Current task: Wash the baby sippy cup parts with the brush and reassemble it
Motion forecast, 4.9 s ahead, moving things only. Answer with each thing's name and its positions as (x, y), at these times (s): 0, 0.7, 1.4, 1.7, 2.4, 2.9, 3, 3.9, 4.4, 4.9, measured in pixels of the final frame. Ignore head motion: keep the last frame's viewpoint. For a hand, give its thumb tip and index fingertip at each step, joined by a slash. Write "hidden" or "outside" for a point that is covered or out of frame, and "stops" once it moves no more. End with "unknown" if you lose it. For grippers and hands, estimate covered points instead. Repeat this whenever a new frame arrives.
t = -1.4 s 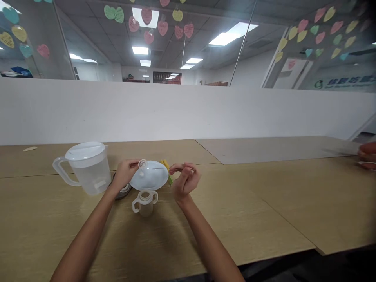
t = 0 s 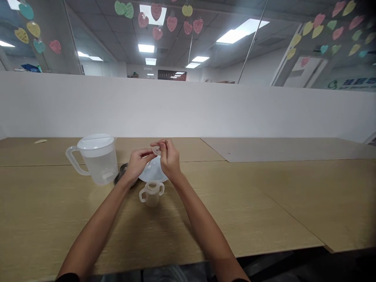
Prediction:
clear weighted straw with disc: (156, 151) (156, 152) (160, 154) (154, 157) (152, 171) (153, 165) (153, 163) (157, 165) (155, 192) (155, 187)
thin wire straw brush: hidden (165, 148) (175, 144) (207, 134) (166, 161) (164, 166) (161, 166) hidden hidden hidden
white screw collar: (132, 180) (132, 180) (132, 180) (132, 180) (132, 180) (132, 180) (132, 180) (132, 180) (131, 179) (144, 159)
clear silicone nipple: hidden hidden hidden hidden hidden hidden hidden hidden (131, 172) (140, 157)
left hand: (157, 153)/(158, 150) (157, 155)/(158, 153) (159, 155)/(160, 154) (153, 157)/(154, 156) (150, 172)/(153, 173) (155, 166)/(154, 169) (155, 162)/(155, 163) (157, 170)/(159, 170) (131, 179)/(128, 178) (138, 158)/(137, 158)
right hand: (162, 143)/(156, 145) (159, 143)/(155, 143) (185, 134)/(180, 140) (239, 129)/(224, 126) (173, 153)/(170, 156) (174, 158)/(173, 158) (168, 153)/(167, 153) (150, 168)/(152, 165) (148, 186)/(149, 173) (140, 170)/(143, 154)

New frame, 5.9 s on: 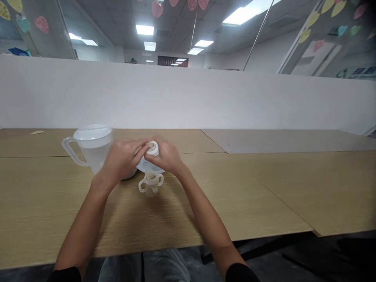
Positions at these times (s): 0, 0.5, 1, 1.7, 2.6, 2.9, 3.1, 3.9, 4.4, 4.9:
white screw collar: (152, 148) (155, 158) (151, 175) stops
clear silicone nipple: (150, 146) (155, 152) (151, 169) hidden hidden hidden hidden (153, 170) stops
clear dome cap: hidden hidden hidden hidden hidden hidden hidden (130, 161) (144, 149) (152, 167)
left hand: (148, 147)/(149, 144) (143, 173)/(144, 157) (145, 186)/(148, 176) (146, 186)/(151, 175) (147, 186)/(149, 178) (147, 187)/(154, 176) (146, 187)/(154, 175) (133, 161)/(135, 156) (144, 152)/(144, 143) (152, 175)/(150, 171)
right hand: (143, 153)/(148, 145) (152, 165)/(149, 154) (153, 181)/(148, 171) (148, 167)/(153, 165) (149, 174)/(150, 170) (150, 183)/(150, 171) (148, 183)/(151, 173) (149, 164)/(159, 165) (153, 161)/(154, 145) (154, 178)/(151, 163)

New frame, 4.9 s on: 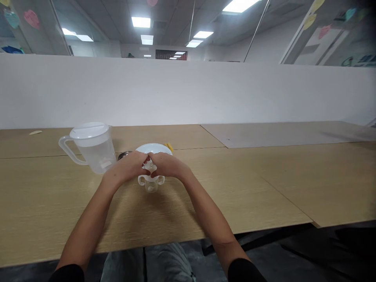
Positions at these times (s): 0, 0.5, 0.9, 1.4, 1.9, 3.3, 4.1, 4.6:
white screw collar: (151, 175) (151, 175) (151, 175) (151, 175) (151, 175) (152, 175) (160, 140) (154, 154)
clear silicone nipple: (151, 168) (151, 168) (151, 168) (151, 168) (151, 168) (152, 168) (163, 137) (157, 151)
clear dome cap: (149, 164) (149, 165) (151, 168) (151, 165) (155, 151) hidden (154, 161) (154, 161)
left hand: (150, 172)/(148, 169) (151, 174)/(147, 162) (154, 185)/(144, 160) (154, 186)/(150, 171) (155, 186)/(149, 171) (155, 186)/(151, 172) (154, 187)/(148, 167) (132, 166)/(137, 166)
right hand: (152, 175)/(149, 161) (153, 177)/(152, 166) (153, 178)/(150, 166) (148, 173)/(149, 163) (156, 156)/(156, 148) (149, 166)/(154, 163) (166, 135)/(163, 133) (157, 147)/(159, 148)

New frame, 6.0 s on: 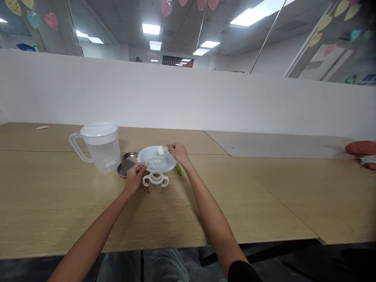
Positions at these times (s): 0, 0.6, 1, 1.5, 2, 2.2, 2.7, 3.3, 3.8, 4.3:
white screw collar: (160, 150) (162, 149) (164, 148) (153, 152) (152, 153) (152, 152) (151, 153) (152, 156) (152, 156) (151, 164)
clear silicone nipple: (166, 150) (167, 147) (169, 146) (157, 148) (157, 149) (157, 149) (156, 150) (155, 153) (158, 154) (158, 154)
left hand: (147, 166)/(146, 168) (152, 161)/(150, 162) (153, 157)/(150, 159) (159, 158)/(154, 147) (158, 158)/(154, 147) (157, 157)/(153, 147) (155, 158)/(152, 148) (156, 160)/(154, 150) (156, 159)/(153, 150) (153, 165)/(152, 164)
right hand: (167, 145)/(168, 153) (169, 142)/(170, 150) (170, 143)/(170, 147) (157, 151)/(157, 148) (156, 150)/(155, 152) (155, 149)/(156, 150) (153, 152)/(152, 150) (157, 153)/(154, 153) (165, 151)/(164, 151) (165, 164)/(167, 159)

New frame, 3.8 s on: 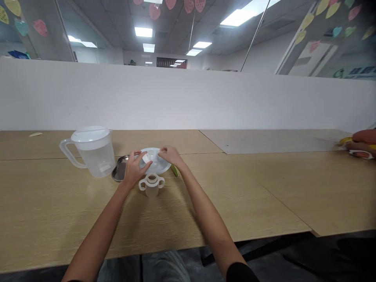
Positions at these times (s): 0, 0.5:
white screw collar: (146, 158) (146, 167)
left hand: (150, 161)/(147, 153) (148, 168)/(147, 166)
right hand: (159, 153)/(159, 153) (161, 165)/(163, 161)

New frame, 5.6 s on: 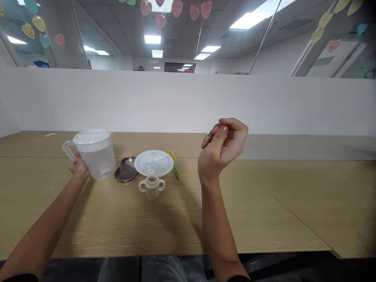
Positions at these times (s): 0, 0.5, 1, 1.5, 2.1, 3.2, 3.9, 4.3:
clear silicone nipple: (155, 157) (155, 157) (153, 157) (154, 149) (154, 142) (156, 140) (146, 145) (123, 170)
yellow sponge brush with green handle: (175, 165) (174, 162) (175, 163) (175, 153) (165, 153) stops
right hand: (226, 126)/(217, 123) (178, 168)/(178, 165) (178, 171)/(178, 173) (181, 163)/(178, 161) (173, 164)/(170, 162) stops

